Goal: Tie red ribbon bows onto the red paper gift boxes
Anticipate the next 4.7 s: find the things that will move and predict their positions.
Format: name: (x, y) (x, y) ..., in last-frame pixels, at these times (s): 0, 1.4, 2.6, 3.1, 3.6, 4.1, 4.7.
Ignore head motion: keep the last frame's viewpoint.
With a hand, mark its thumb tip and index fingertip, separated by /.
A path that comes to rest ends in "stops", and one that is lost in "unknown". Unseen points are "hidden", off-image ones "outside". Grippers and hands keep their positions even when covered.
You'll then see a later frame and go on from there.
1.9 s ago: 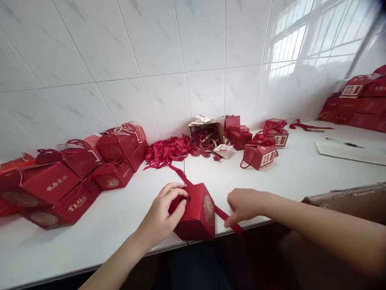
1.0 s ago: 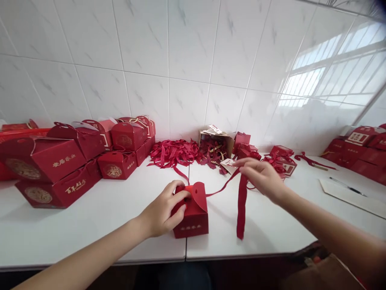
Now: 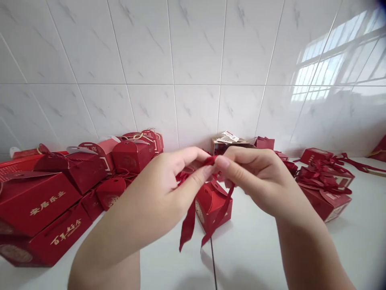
red satin ribbon: (210, 164) (296, 125) (282, 175) (318, 213) (256, 225) (254, 225) (248, 223)
left hand: (215, 172)/(221, 176) (88, 97)/(63, 141) unknown
right hand: (216, 166)/(219, 183) (368, 138)/(366, 182) (333, 137)/(345, 131) (301, 147)/(290, 126) (248, 189)/(233, 189) (240, 191)/(230, 194) (232, 183)/(222, 177)

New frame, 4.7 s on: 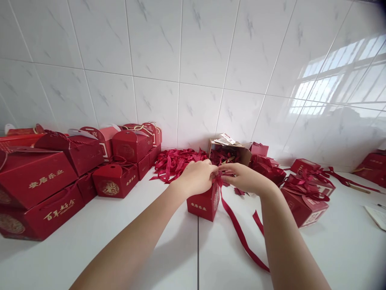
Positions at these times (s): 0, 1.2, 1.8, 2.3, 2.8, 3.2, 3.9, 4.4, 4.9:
small red gift box: (204, 200) (211, 202) (212, 204) (212, 202) (211, 201) (213, 197) stops
red satin ribbon: (232, 216) (238, 203) (235, 205) (233, 199) (231, 202) (230, 185) (221, 180) (224, 171) (224, 172)
left hand: (210, 176)/(215, 180) (201, 182)/(203, 179) (203, 180)/(205, 182) (187, 132)/(189, 131) (203, 183)/(205, 179) (190, 181)/(193, 179) (192, 206)/(193, 207) (192, 207)/(196, 203) (201, 155)/(201, 152)
right hand: (222, 179)/(214, 174) (217, 177)/(222, 183) (209, 179)/(209, 183) (228, 176)/(233, 178) (220, 192)/(227, 194) (223, 183)/(226, 177) (231, 201)/(224, 184) (231, 158)/(228, 153) (251, 141)/(251, 143)

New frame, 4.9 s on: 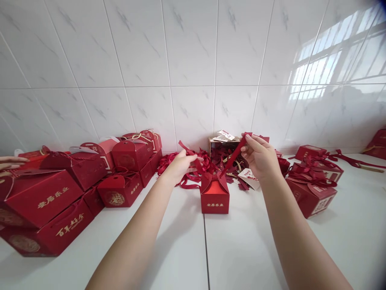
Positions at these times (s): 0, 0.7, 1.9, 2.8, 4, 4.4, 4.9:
small red gift box: (215, 195) (208, 197) (206, 207) (208, 204) stops
red satin ribbon: (223, 170) (214, 173) (214, 179) (218, 178) (213, 142) (213, 152) (206, 160)
left hand: (199, 156)/(199, 153) (186, 138)/(183, 138) (166, 124)/(162, 124) (184, 133)/(181, 133) (206, 147)/(196, 128) (211, 154)/(199, 132) (202, 151)/(198, 144)
right hand: (245, 136)/(246, 138) (247, 134)/(250, 132) (248, 132)/(254, 136) (247, 133)/(251, 136) (224, 144)/(224, 143) (215, 152)/(213, 157) (219, 155)/(208, 158)

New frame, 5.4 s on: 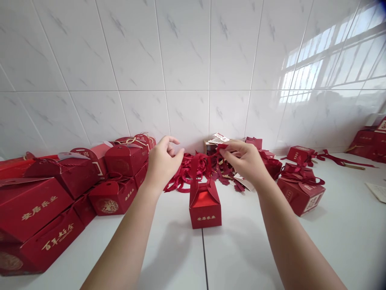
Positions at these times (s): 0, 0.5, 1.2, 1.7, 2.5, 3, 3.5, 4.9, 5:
small red gift box: (205, 206) (205, 206) (205, 206) (207, 208) (206, 208) (207, 210) (205, 176) (203, 184) (206, 184)
red satin ribbon: (205, 165) (205, 179) (203, 186) (204, 187) (204, 186) (204, 189) (204, 157) (210, 162) (212, 163)
left hand: (181, 151)/(179, 147) (161, 178)/(168, 174) (184, 189)/(187, 186) (194, 192)/(192, 191) (190, 180)/(188, 183) (198, 200)/(190, 206) (201, 155)/(202, 157) (201, 164)/(210, 165) (204, 167)/(213, 169)
right hand: (221, 152)/(216, 151) (243, 175)/(247, 177) (235, 177)/(231, 173) (214, 191)/(219, 192) (222, 186)/(226, 179) (225, 184)/(229, 187) (215, 155)/(216, 162) (206, 165)/(209, 166) (211, 167)/(213, 169)

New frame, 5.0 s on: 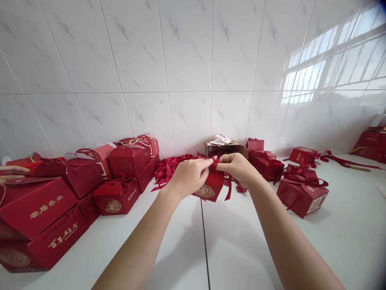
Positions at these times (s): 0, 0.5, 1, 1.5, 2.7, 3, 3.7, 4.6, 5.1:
small red gift box: (208, 184) (215, 205) (213, 211) (211, 197) (199, 205) (193, 208) (192, 210) (264, 151) (307, 170)
red satin ribbon: (214, 164) (219, 179) (215, 181) (212, 179) (194, 185) (190, 187) (190, 190) (260, 140) (304, 162)
left hand: (206, 167)/(215, 169) (213, 182)/(213, 195) (214, 184)/(218, 186) (212, 179)/(216, 181) (194, 181)/(190, 190) (188, 186)/(185, 200) (182, 194)/(182, 194) (177, 192)/(171, 182) (129, 180)/(106, 172)
right hand: (213, 168)/(215, 170) (224, 187)/(231, 184) (220, 188)/(227, 188) (219, 183)/(225, 184) (206, 183)/(206, 188) (202, 183)/(202, 189) (196, 199)/(195, 175) (260, 138)/(275, 133) (208, 177)/(212, 163)

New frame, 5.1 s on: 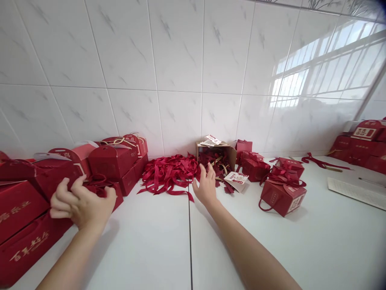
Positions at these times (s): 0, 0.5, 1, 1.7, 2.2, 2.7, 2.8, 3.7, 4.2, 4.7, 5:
small red gift box with cord handle: (104, 193) (110, 199) (158, 209) (162, 208) (165, 201) (165, 198) (165, 197) (184, 210) (189, 229) (184, 235) (184, 234)
red satin ribbon: hidden hidden (187, 198) (188, 194) (192, 184) (216, 208) (225, 217) (216, 248) stops
left hand: (111, 183)/(84, 174) (130, 191)/(125, 192) (162, 203)/(166, 202) (167, 204)/(160, 191) (160, 215)/(158, 185) (158, 192)/(164, 183) (160, 192)/(163, 182) (167, 206)/(177, 194) (168, 218)/(179, 217) (175, 222)/(187, 216) (180, 221)/(187, 219)
right hand: (197, 179)/(201, 164) (195, 196)/(188, 188) (188, 200)/(185, 202) (194, 193)/(188, 191) (200, 174)/(200, 177) unknown

